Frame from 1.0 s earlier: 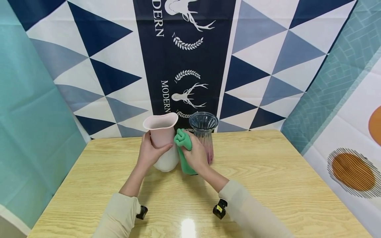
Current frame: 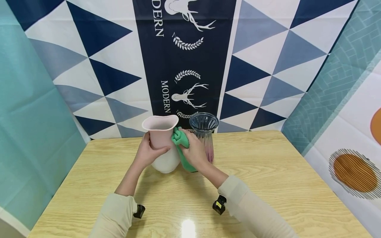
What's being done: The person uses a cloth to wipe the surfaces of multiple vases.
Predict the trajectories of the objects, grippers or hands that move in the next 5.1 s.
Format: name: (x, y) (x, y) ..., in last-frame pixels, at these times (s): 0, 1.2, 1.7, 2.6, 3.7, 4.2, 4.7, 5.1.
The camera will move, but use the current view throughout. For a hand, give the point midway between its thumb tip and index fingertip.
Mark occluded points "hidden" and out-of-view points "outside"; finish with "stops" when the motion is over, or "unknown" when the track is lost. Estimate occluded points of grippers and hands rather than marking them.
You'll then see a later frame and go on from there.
green cloth: (183, 148) (188, 166) (186, 157) (181, 145) (186, 162) (187, 164) (183, 149) (181, 144)
right hand: (185, 136) (190, 153) (189, 144) (184, 134) (189, 149) (190, 150) (186, 136) (185, 133)

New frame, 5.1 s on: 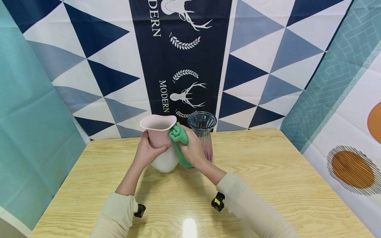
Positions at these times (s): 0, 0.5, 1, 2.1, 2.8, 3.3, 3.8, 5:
green cloth: (180, 143) (179, 144) (181, 149) (186, 162) (184, 150) (179, 142) (179, 144) (186, 164)
right hand: (183, 132) (182, 133) (183, 138) (188, 149) (187, 138) (182, 131) (181, 133) (188, 151)

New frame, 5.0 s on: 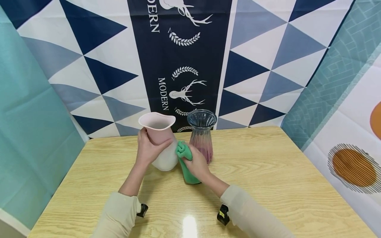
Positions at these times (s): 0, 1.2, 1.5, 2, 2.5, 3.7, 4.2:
green cloth: (186, 163) (178, 145) (178, 145) (181, 151) (185, 160) (180, 148) (178, 145)
right hand: (188, 149) (181, 133) (181, 134) (183, 139) (186, 147) (183, 135) (180, 133)

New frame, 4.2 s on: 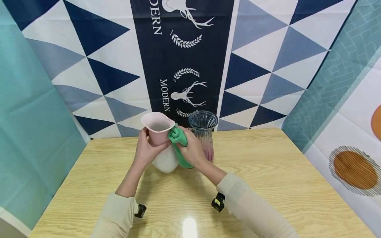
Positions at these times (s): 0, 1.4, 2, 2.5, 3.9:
green cloth: (179, 145) (186, 165) (185, 159) (181, 146) (180, 147)
right hand: (181, 134) (187, 151) (188, 146) (183, 133) (182, 135)

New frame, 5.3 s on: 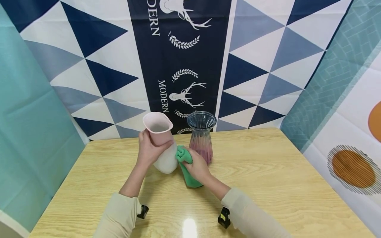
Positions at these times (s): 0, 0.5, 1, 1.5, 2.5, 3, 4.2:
green cloth: (187, 167) (189, 171) (186, 159) (179, 146) (178, 150) (181, 159) (182, 157)
right hand: (188, 154) (188, 158) (189, 146) (182, 134) (179, 140) (183, 148) (184, 146)

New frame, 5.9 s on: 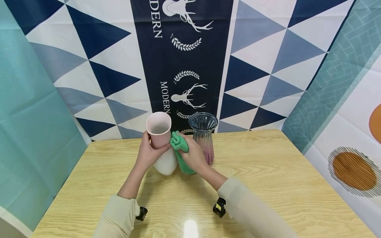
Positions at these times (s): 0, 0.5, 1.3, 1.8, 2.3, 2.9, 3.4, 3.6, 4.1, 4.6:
green cloth: (181, 152) (183, 158) (188, 169) (188, 168) (183, 152) (180, 145) (179, 147) (180, 150) (182, 156) (184, 163)
right hand: (183, 140) (185, 146) (188, 157) (188, 155) (186, 140) (182, 133) (181, 136) (181, 139) (183, 144) (185, 152)

